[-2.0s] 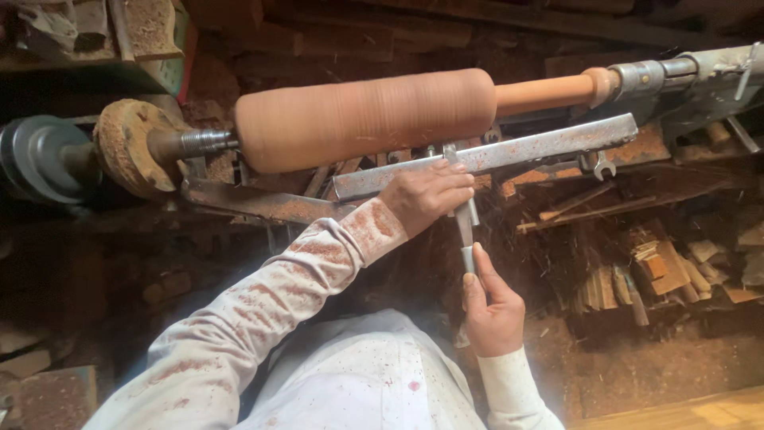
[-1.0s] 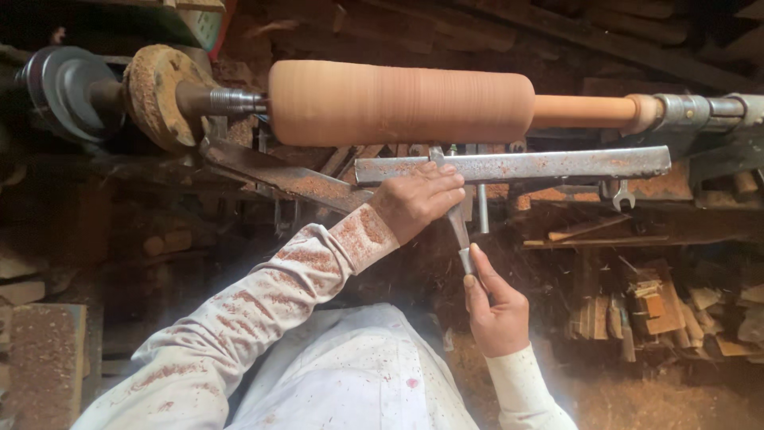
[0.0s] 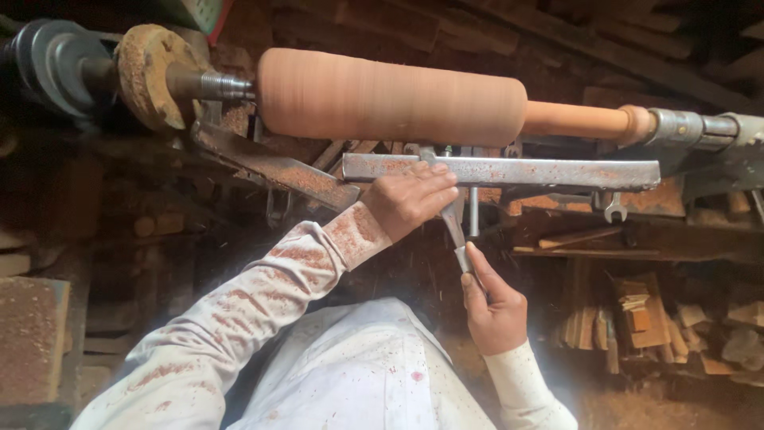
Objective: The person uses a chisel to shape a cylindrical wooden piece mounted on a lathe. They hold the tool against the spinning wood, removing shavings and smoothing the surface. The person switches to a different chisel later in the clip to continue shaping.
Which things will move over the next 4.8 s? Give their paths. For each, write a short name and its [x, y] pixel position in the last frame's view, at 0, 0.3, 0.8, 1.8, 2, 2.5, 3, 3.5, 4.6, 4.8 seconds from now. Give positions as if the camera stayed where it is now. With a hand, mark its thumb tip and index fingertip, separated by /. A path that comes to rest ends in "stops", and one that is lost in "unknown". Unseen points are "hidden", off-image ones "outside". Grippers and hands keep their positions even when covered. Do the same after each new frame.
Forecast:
narrow chisel with metal handle: [458, 244] [461, 250] [465, 250] [479, 248] [491, 265] [507, 271] [557, 286] hidden [574, 156] [574, 156]
wide flat chisel with wooden handle: hidden hidden hidden hidden hidden [483, 194] [483, 194] [483, 194] [526, 291] [589, 231]
left hand: [437, 201]/[450, 189] [448, 202]/[461, 192] [459, 197]/[471, 188] [491, 196]/[513, 192] [493, 243]/[535, 228] [337, 314]/[328, 294] [338, 364]/[323, 352] [407, 321]/[397, 305] [458, 260]/[478, 249] [537, 246]/[567, 222]
right hand: [465, 279]/[470, 246] [463, 284]/[475, 252] [464, 281]/[479, 250] [466, 274]/[491, 251] [477, 301]/[500, 279] [508, 297]/[514, 297] [563, 306]/[572, 299] [579, 183]/[590, 177] [530, 336]/[527, 300] [590, 286]/[580, 242]

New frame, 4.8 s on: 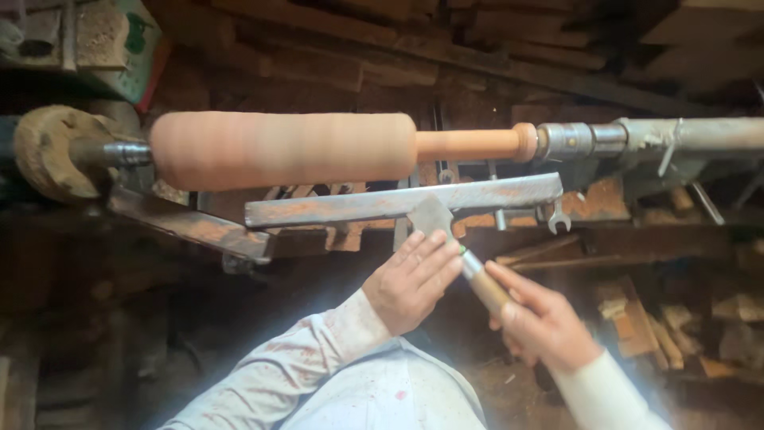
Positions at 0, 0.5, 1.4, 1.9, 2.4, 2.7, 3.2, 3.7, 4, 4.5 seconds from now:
wide flat chisel with wooden handle: [470, 264] [526, 179] [514, 214] [492, 227] [453, 227] [430, 227] [402, 231] [391, 231] [388, 231] [377, 232]
left hand: [439, 283]/[457, 256] [494, 223]/[496, 178] [482, 217]/[489, 199] [466, 222]/[479, 208] [440, 221]/[449, 208] [419, 222]/[430, 209] [397, 227]/[408, 214] [390, 226]/[399, 215] [387, 226]/[396, 214] [378, 229]/[387, 216]
right hand: [506, 309]/[496, 265] [559, 206]/[526, 184] [521, 265]/[503, 236] [496, 283]/[490, 248] [459, 285]/[461, 251] [440, 287]/[446, 252] [417, 289]/[427, 256] [409, 291]/[420, 257] [408, 291]/[419, 256] [400, 292]/[412, 258]

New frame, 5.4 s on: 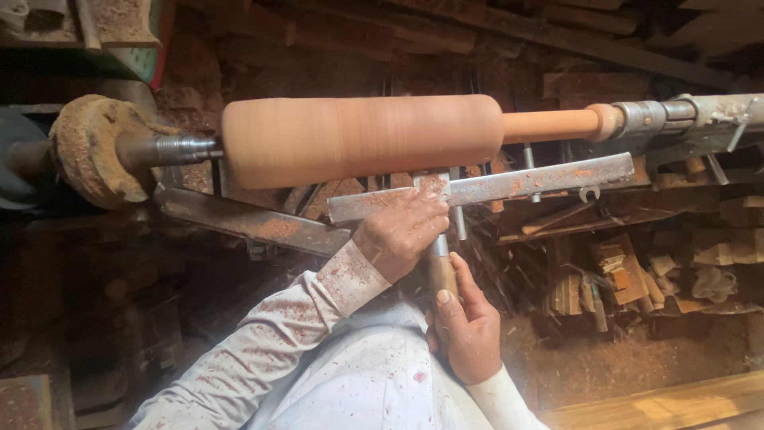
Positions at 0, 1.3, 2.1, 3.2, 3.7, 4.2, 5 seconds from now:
wide flat chisel with wooden handle: [438, 246] [402, 254] [378, 257] [337, 267] [322, 272] stops
left hand: [428, 231]/[440, 221] [390, 239]/[400, 229] [363, 243]/[374, 234] [321, 253]/[331, 242] [303, 260]/[314, 249] [300, 262]/[310, 252] [307, 269]/[320, 249]
right hand: [441, 295]/[451, 256] [407, 303]/[419, 262] [381, 306]/[394, 266] [340, 316]/[357, 274] [325, 322]/[344, 279] stops

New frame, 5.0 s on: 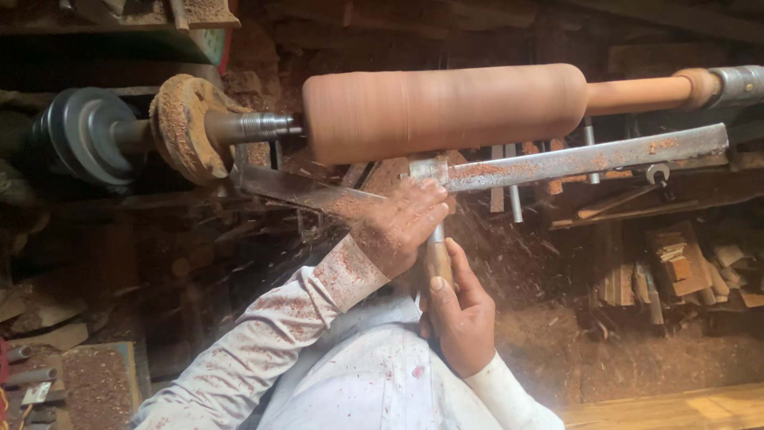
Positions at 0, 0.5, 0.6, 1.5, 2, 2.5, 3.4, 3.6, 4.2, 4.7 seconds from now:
wide flat chisel with wooden handle: [436, 234] [446, 231] [450, 230] [480, 221] [495, 217] [509, 215] [537, 208] [546, 205] [569, 201] [590, 196]
left hand: [425, 226]/[440, 205] [436, 222]/[451, 202] [441, 220]/[455, 201] [472, 208]/[485, 195] [486, 204]/[503, 188] [499, 203]/[518, 188] [531, 193]/[550, 180] [537, 190]/[560, 178] [564, 187]/[588, 172] [587, 184]/[609, 169]
right hand: [435, 283]/[447, 242] [445, 280]/[454, 240] [449, 279]/[459, 239] [478, 270]/[487, 232] [494, 266]/[501, 228] [508, 265]/[514, 228] [534, 260]/[540, 223] [543, 257]/[547, 220] [565, 252]/[568, 217] [587, 250]/[587, 213]

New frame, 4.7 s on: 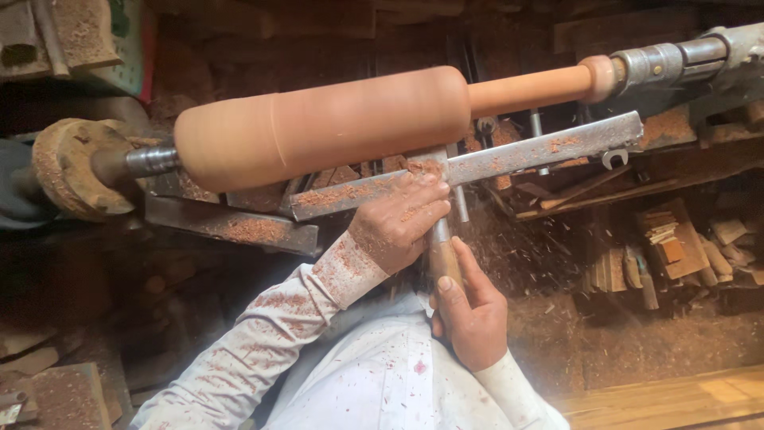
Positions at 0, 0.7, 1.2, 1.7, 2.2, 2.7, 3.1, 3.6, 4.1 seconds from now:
wide flat chisel with wooden handle: [439, 231] [460, 230] [475, 227] [508, 222] [533, 217] [560, 207] [578, 186] [583, 163] [574, 185]
left hand: [428, 220]/[441, 206] [450, 215]/[465, 201] [464, 210]/[480, 199] [495, 210]/[514, 192] [517, 213]/[540, 188] [546, 200]/[563, 177] [560, 191]/[573, 160] [569, 191]/[575, 146] [554, 181]/[571, 156]
right hand: [442, 285]/[453, 242] [463, 282]/[471, 242] [479, 278]/[486, 238] [520, 275]/[518, 234] [559, 266]/[545, 226] [598, 249]/[571, 213] [624, 217]/[586, 184] [636, 179]/[590, 154] [614, 223]/[578, 188]

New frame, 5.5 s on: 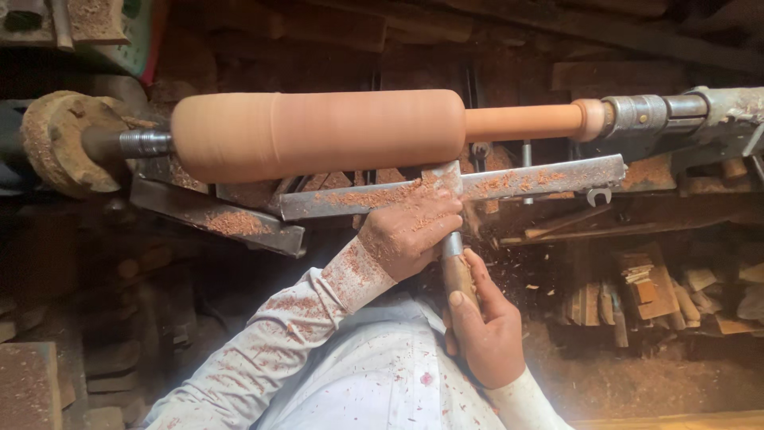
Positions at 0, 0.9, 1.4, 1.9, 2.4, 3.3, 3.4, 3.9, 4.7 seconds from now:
wide flat chisel with wooden handle: [451, 244] [429, 243] [410, 246] [388, 249] [366, 252] [313, 257] [309, 257] [292, 259] [275, 264]
left hand: [443, 231]/[453, 218] [417, 232]/[427, 220] [401, 234]/[408, 222] [376, 236]/[384, 224] [354, 239]/[364, 227] [296, 247]/[305, 232] [290, 251]/[298, 234] [270, 254]/[280, 237] [254, 259]/[262, 243]
right hand: [455, 298]/[466, 255] [431, 299]/[444, 255] [413, 300]/[428, 256] [390, 303]/[408, 258] [367, 306]/[387, 261] [315, 310]/[338, 265] [310, 310]/[334, 265] [293, 311]/[321, 267] [275, 315]/[304, 271]

